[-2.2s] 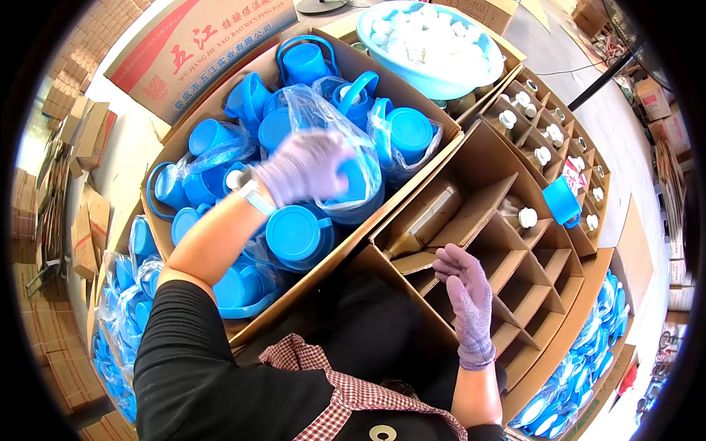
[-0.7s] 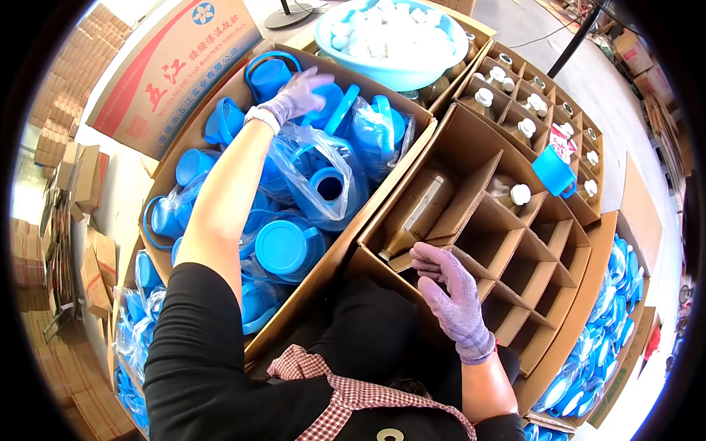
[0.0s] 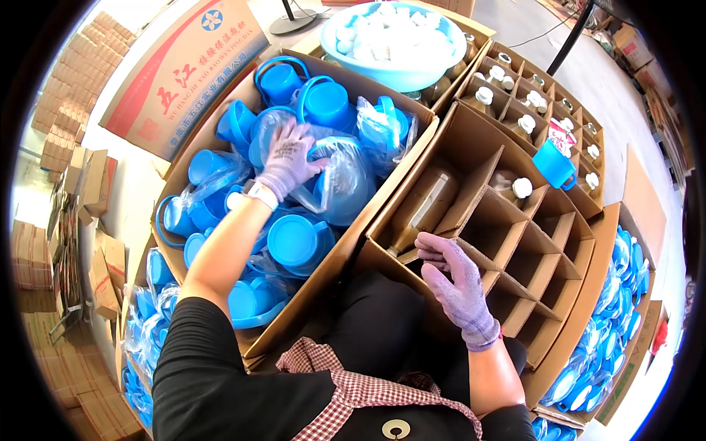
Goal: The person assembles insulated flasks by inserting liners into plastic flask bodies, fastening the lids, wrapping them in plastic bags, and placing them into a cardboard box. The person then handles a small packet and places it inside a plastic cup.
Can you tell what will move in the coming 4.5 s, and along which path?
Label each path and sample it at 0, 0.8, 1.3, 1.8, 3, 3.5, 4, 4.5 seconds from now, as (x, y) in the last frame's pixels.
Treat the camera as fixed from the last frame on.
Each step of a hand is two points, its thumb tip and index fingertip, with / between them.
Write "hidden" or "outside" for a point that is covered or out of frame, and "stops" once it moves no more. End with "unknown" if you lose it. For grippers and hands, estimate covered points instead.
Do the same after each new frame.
blue plastic flask body: (344, 187) hidden (426, 393) (427, 412) (456, 353) stops
blue flask top with spout: (328, 182) hidden outside outside (550, 266) (538, 261) (539, 262) (544, 266)
silvered glass liner: (422, 207) (422, 207) (422, 207) (422, 207) (422, 207) (422, 207) (434, 196) (458, 181)
clear plastic bag: (336, 176) hidden outside outside (431, 394) stops

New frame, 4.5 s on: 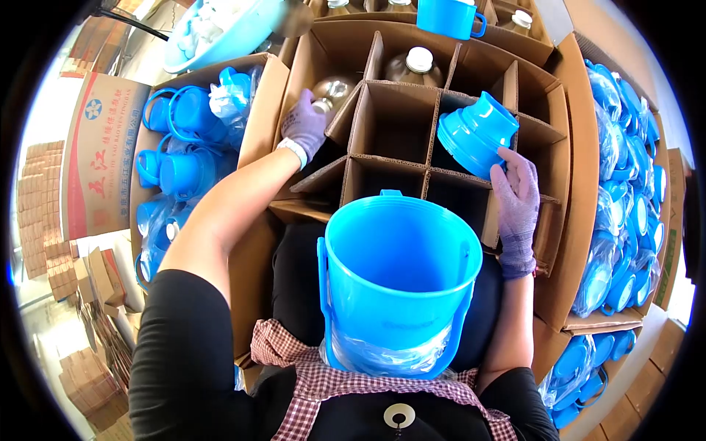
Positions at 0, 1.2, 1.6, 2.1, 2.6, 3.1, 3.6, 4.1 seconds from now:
blue plastic flask body: (397, 289) (397, 289) (388, 314) (391, 327) (384, 325) (372, 348) (361, 377) (357, 382)
blue flask top with spout: (478, 135) (505, 194) (505, 194) (480, 138) (403, 137) (387, 225) (374, 271) (369, 287)
silvered glass liner: (332, 95) (373, 43) (393, 129) (403, 231) (399, 233) hidden hidden hidden
clear plastic bag: (388, 353) (388, 353) (381, 359) (380, 372) (374, 373) (359, 396) (351, 412) (351, 416)
right hand: (495, 169)/(501, 153) (490, 80)/(451, 35) (476, 196)/(445, 147) (473, 131)/(497, 121) (405, 66)/(386, 38) (394, 218)/(406, 148) (374, 243)/(400, 182) (445, 293)/(401, 171)

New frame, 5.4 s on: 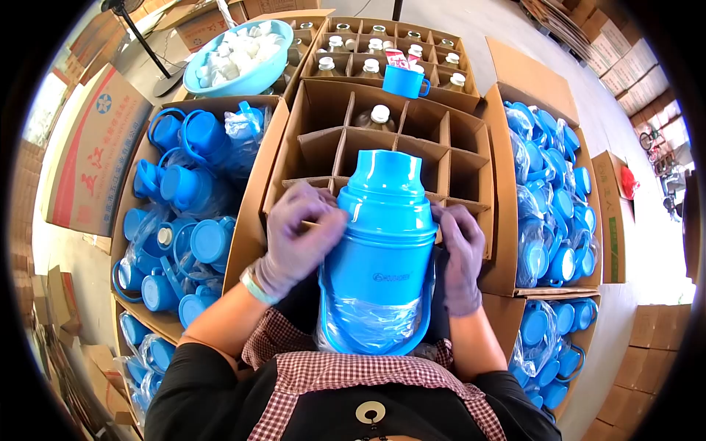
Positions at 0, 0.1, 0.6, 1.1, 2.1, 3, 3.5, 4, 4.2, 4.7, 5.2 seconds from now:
blue plastic flask body: (377, 281) (371, 282) outside outside outside (377, 325) (381, 320) (382, 299) (389, 321) (394, 416) outside
blue flask top with spout: (386, 190) (377, 188) (369, 432) outside outside (396, 213) (409, 218) (411, 199) (418, 197) (456, 326) (453, 390)
clear plastic bag: (373, 323) (369, 322) hidden hidden outside (363, 381) (364, 366) (360, 345) (377, 360) outside outside
left hand: (344, 221)/(336, 218) (332, 184)/(343, 185) (297, 289)/(437, 253) outside/(390, 347) (335, 386)/(342, 285) (343, 202)/(368, 197) (337, 197)/(359, 206) (364, 195)/(374, 195) (385, 197)/(407, 204) (368, 407)/(335, 307) (389, 431)/(358, 354)
right hand: (437, 216)/(431, 218) (407, 239)/(407, 223) outside/(268, 437) unknown

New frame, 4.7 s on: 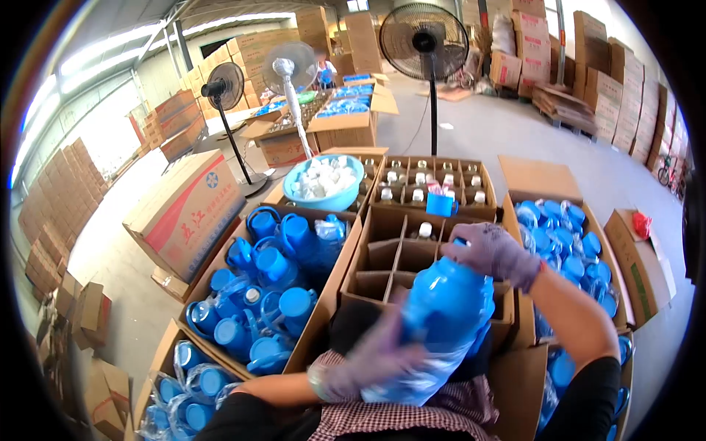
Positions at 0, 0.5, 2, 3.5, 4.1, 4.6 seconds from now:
blue plastic flask body: (432, 342) (425, 367) (426, 360) (402, 306) (394, 308) (385, 319)
blue flask top with spout: (456, 278) (460, 304) (462, 312) (308, 235) (299, 230) (323, 256)
clear plastic bag: (414, 375) (400, 389) (407, 385) (424, 327) (415, 324) (408, 357)
left hand: (417, 336)/(401, 284) (430, 372)/(411, 313) (414, 353)/(408, 303) (297, 296)/(335, 278) (288, 297)/(323, 277) (282, 308)/(317, 284)
right hand: (445, 268)/(445, 249) (446, 282)/(449, 262) (459, 304)/(461, 269) (447, 358)/(442, 351) (442, 349)/(435, 344) (472, 346)/(469, 338)

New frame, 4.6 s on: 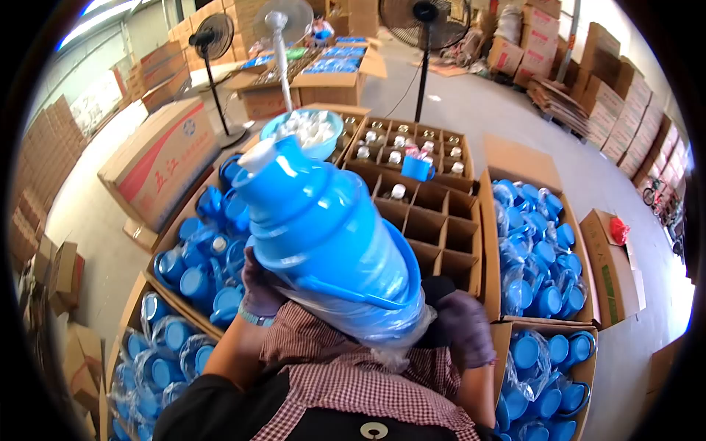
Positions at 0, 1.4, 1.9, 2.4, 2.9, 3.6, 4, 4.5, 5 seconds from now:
blue plastic flask body: (347, 270) (362, 252) (262, 203) (276, 210) (278, 230) stops
blue flask top with spout: (289, 198) hidden (283, 176) (274, 188) (280, 223) (281, 222) (281, 222) (281, 222) hidden
clear plastic bag: (370, 314) (383, 244) (268, 191) (275, 207) (266, 214) (272, 207) hidden hidden hidden
blue flask cup lid: (195, 283) (195, 283) (195, 283) (195, 283) (194, 278) (224, 238) stops
blue flask cup lid: hidden (300, 182) (300, 182) (300, 182) (300, 182) (300, 182) (308, 181) (291, 174) (281, 209)
left hand: (243, 250)/(281, 228) (495, 321)/(525, 291) (248, 271)/(243, 249) (240, 263)/(237, 248) (192, 253)/(179, 250) (224, 241)/(225, 225) (299, 193)/(307, 166) (292, 172)/(277, 148) (283, 219)/(278, 190)
right hand: (435, 311)/(433, 302) (418, 307)/(461, 226) (259, 174)/(281, 145) (251, 180)/(272, 167) (271, 226)/(279, 207) (323, 239)/(323, 221) (331, 226)/(332, 210) (336, 222)/(337, 209) (331, 229)/(332, 217)

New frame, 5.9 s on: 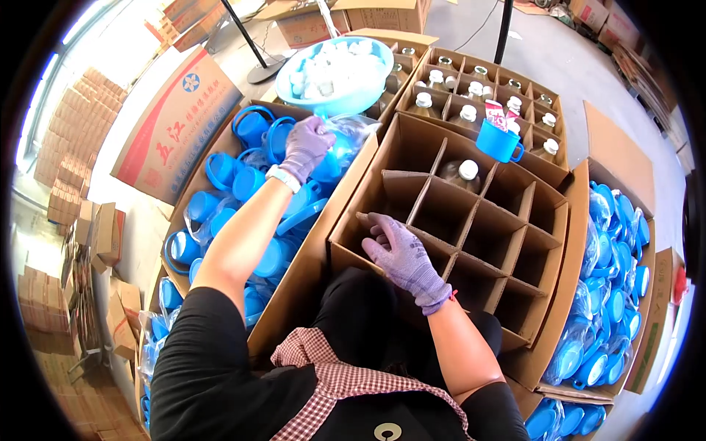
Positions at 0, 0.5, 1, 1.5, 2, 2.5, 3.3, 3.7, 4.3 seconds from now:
blue plastic flask body: (331, 157) (162, 332) (378, 376) (410, 364) (419, 332) (420, 317) (423, 317) (418, 316) (424, 313)
clear plastic bag: (340, 141) (186, 296) (380, 381) (394, 431) (391, 392) (395, 382) (408, 394) (395, 378) (406, 382)
right hand: (366, 244)/(373, 219) (379, 312)/(421, 238) (369, 433)/(415, 405) outside/(460, 434) (463, 340)/(470, 321) (488, 318)/(488, 285) (481, 311)/(483, 278) (502, 327)/(497, 278) (483, 292)/(480, 269)

